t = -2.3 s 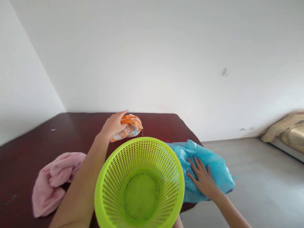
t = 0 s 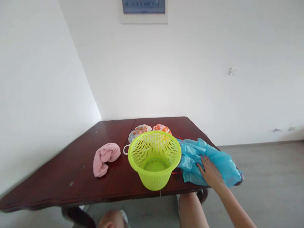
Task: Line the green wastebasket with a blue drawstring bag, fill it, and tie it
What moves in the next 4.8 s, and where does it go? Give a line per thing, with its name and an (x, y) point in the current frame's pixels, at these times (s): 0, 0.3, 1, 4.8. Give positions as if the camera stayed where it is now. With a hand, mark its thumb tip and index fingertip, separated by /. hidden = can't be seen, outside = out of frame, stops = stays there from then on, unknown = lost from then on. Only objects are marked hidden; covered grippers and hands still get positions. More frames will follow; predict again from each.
right hand: (198, 165)/(200, 157) (199, 175)/(199, 162) (183, 151)/(183, 145) (199, 156)/(201, 150)

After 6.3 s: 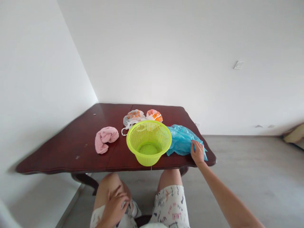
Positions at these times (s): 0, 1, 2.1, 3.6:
blue drawstring bag: hidden (183, 155) (168, 189) (157, 190)
blue drawstring bag: (185, 141) (182, 128) (185, 139) (185, 139)
left hand: (126, 202)/(129, 201) (177, 170)/(178, 167) (171, 174)/(176, 170) (149, 163)/(153, 168)
right hand: (192, 144)/(190, 142) (187, 122)/(185, 120) (172, 177)/(176, 182) (154, 197)/(158, 163)

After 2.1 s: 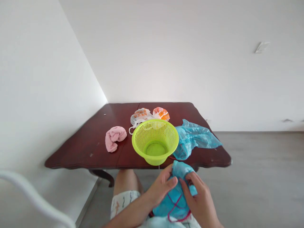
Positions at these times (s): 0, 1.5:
blue drawstring bag: (175, 193) (163, 194)
left hand: (178, 178)/(183, 173) (154, 165)/(159, 170)
right hand: (179, 180)/(183, 185) (159, 201)/(164, 165)

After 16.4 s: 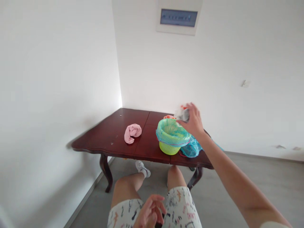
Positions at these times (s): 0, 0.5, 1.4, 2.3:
blue drawstring bag: (172, 133) (172, 133) (177, 129) (175, 124)
white printed plastic bag: (182, 114) (179, 122) (173, 134) hidden
right hand: (178, 121)/(187, 110) (193, 137)/(194, 137) (188, 135)/(189, 138) (193, 108)/(193, 111)

